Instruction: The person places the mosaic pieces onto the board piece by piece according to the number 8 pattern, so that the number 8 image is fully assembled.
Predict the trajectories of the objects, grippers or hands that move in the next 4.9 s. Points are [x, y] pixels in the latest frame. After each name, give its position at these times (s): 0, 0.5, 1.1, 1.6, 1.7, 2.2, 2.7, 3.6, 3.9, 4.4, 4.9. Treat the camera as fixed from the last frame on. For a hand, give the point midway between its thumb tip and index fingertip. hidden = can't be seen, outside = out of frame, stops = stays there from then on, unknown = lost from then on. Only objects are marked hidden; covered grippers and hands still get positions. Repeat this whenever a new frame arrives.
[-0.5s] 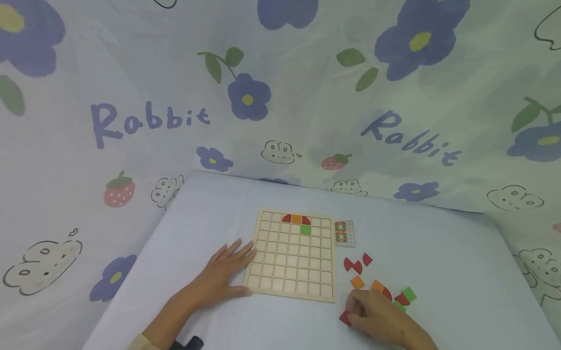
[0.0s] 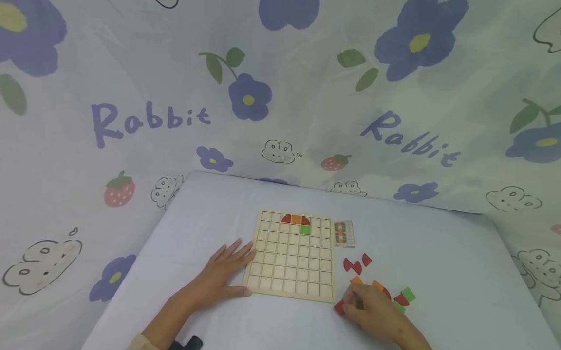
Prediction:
red quarter-circle tile: [339, 308] [328, 274] [310, 241] [304, 239] stops
right hand: [335, 311] [323, 277] [307, 244] [302, 242] [302, 243] [303, 243] [303, 242] [303, 245] [301, 245] [301, 244] [335, 254]

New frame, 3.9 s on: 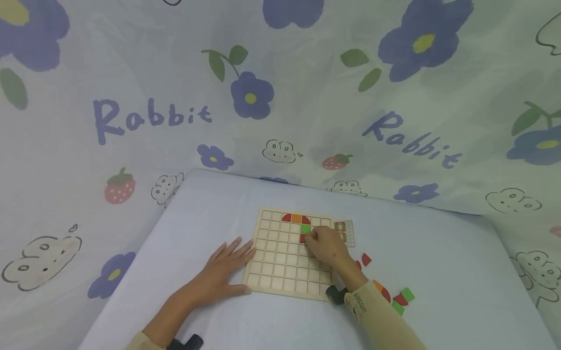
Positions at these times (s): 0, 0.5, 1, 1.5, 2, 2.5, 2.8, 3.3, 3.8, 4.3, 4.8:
orange square tile: [356, 282] [356, 282] [356, 282] [356, 282] [356, 282] [355, 283] [354, 283] [352, 283] [343, 266] [324, 255] [309, 242]
right hand: [301, 245] [301, 243] [335, 253] [349, 282] [351, 290] [350, 292] [349, 292] [347, 290] [335, 274] [316, 262] [301, 248]

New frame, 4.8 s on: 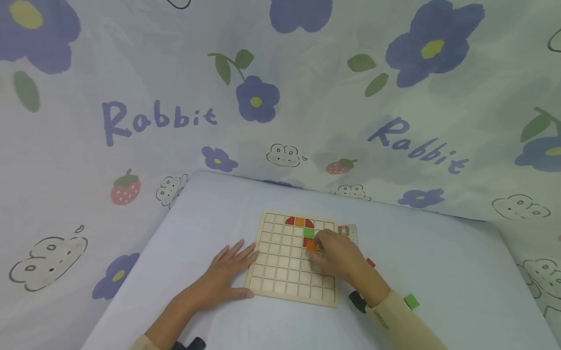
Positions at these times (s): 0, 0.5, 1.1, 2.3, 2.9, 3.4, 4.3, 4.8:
orange square tile: [312, 246] [299, 241] stops
red quarter-circle tile: [351, 268] [351, 268] [351, 268] [351, 268] [351, 268] [351, 266] [348, 265] [325, 249]
right hand: [304, 251] [294, 247] [291, 245] [322, 249] [342, 270] [345, 273] [344, 268] [322, 251]

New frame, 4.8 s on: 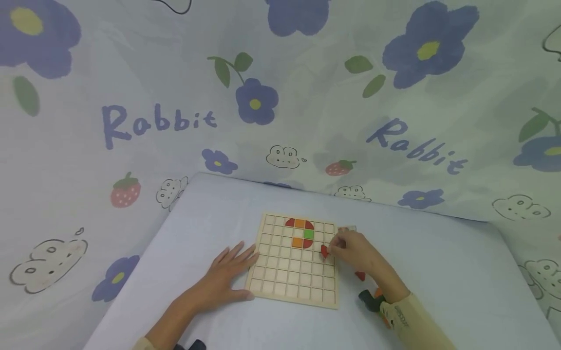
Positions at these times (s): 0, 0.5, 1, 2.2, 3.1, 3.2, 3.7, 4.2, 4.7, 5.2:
red quarter-circle tile: [324, 251] [297, 239] [287, 240] stops
right hand: [322, 252] [294, 240] [285, 241] [279, 239] [281, 240] [285, 239] [312, 245] [347, 270] [364, 302] [367, 310]

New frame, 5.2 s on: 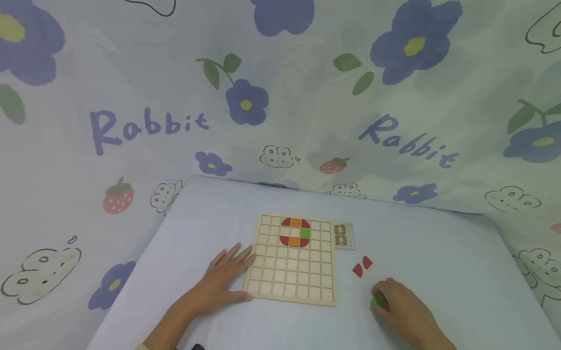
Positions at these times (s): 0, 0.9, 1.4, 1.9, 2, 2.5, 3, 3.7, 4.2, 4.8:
green square tile: [378, 301] [375, 303] [369, 297] [365, 293] [363, 291] [347, 277] [315, 246] [289, 231] [287, 231] [284, 230]
right hand: [364, 306] [370, 310] [365, 304] [362, 301] [360, 300] [344, 282] [312, 251] [284, 235] [283, 235] [278, 234]

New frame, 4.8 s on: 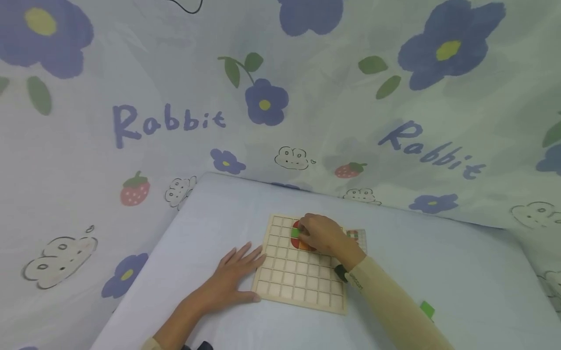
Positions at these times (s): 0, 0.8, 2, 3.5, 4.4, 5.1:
right hand: [290, 235] [285, 235] [373, 274] [403, 326] [401, 326] [406, 317]

